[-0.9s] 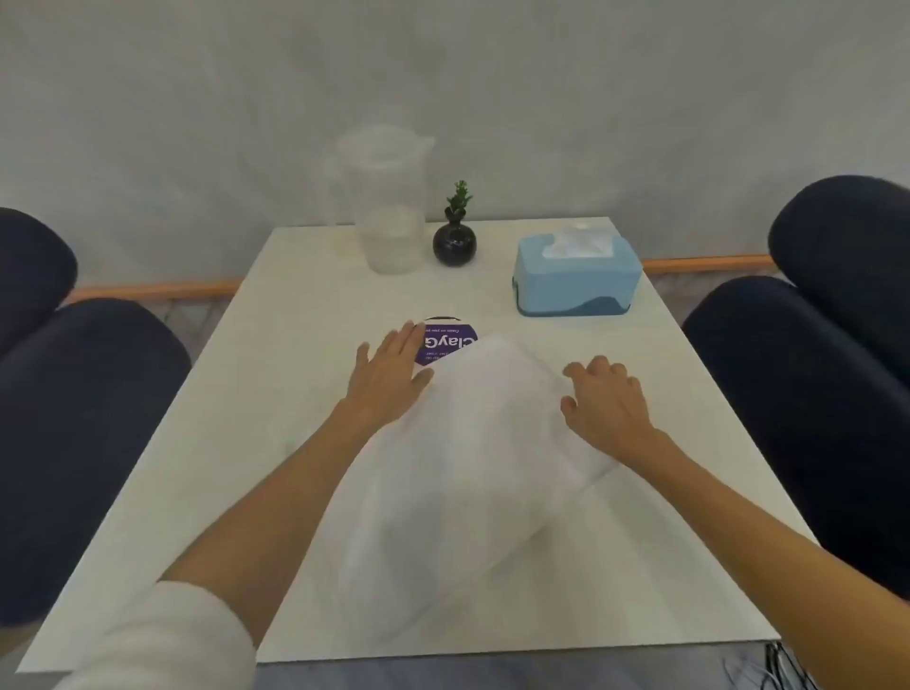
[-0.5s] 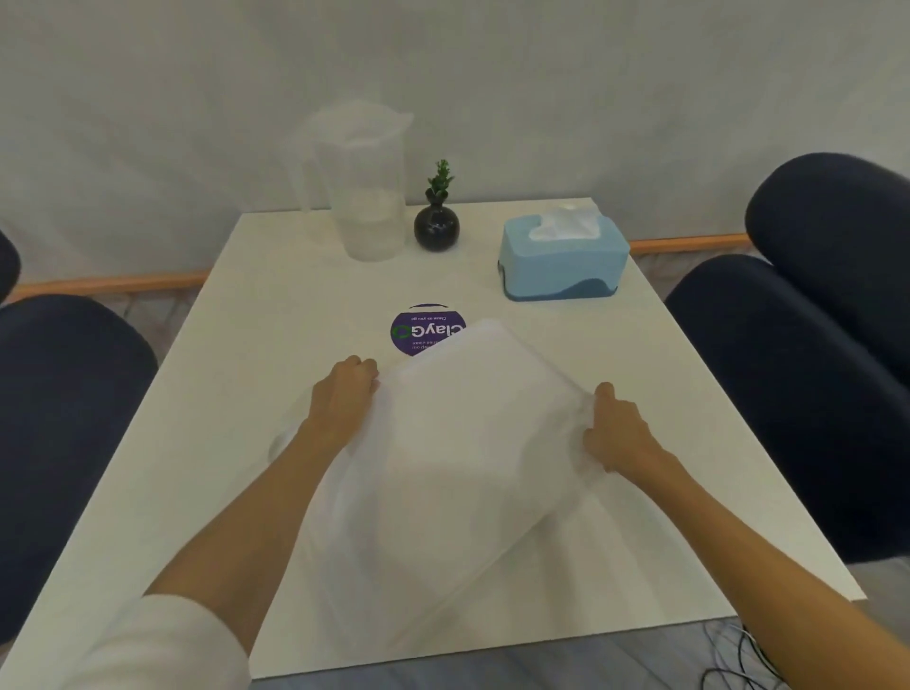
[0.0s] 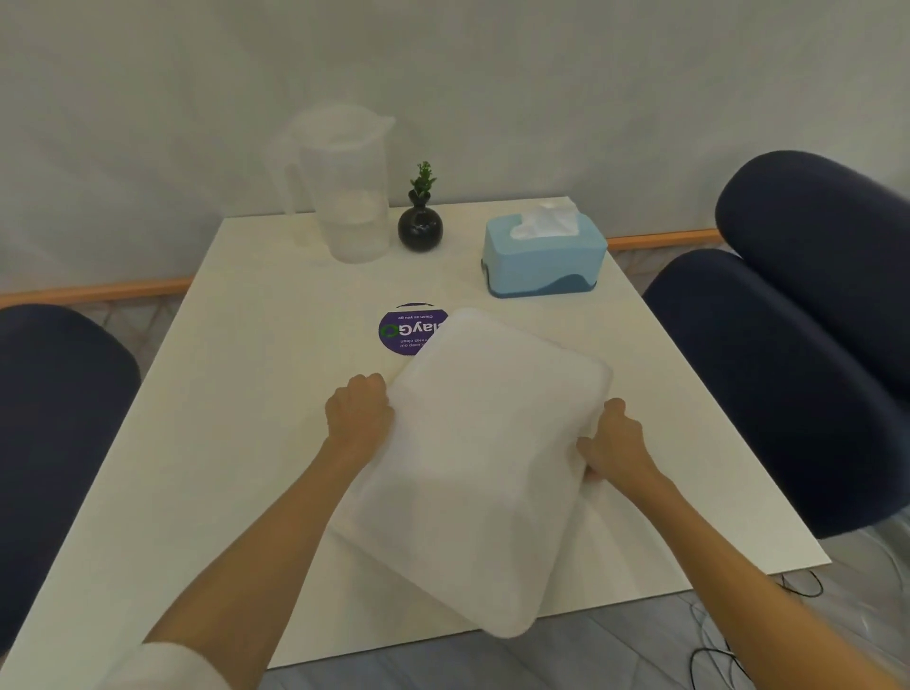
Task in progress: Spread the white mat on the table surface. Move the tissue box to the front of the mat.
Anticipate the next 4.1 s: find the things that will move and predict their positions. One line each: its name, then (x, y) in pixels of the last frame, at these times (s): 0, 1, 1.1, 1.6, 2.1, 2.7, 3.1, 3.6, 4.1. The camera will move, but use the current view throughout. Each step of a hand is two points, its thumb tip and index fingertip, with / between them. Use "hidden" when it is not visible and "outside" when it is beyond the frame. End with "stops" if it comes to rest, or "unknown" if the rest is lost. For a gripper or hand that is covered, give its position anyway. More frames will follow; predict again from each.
white rectangular tray mat: (476, 450) (565, 423) stops
light blue tissue box: (543, 253) (543, 253) (543, 253) (543, 253) (543, 253) (548, 228) (542, 206) (543, 199) (543, 196)
left hand: (375, 394)/(371, 394) (515, 423)/(509, 418) (517, 423)/(512, 418) (530, 400)/(513, 391) (516, 267)/(493, 261) (525, 212)/(506, 210) (519, 189)/(504, 193) (520, 182)/(504, 188) (506, 185)/(485, 205)
right hand: (590, 442)/(602, 419) (691, 363)/(684, 368) (695, 363)/(687, 365) (700, 344)/(693, 347) (639, 264)/(631, 251) (586, 221)/(592, 203) (575, 197)/(584, 185) (573, 194)/(582, 183) (579, 195)/(599, 179)

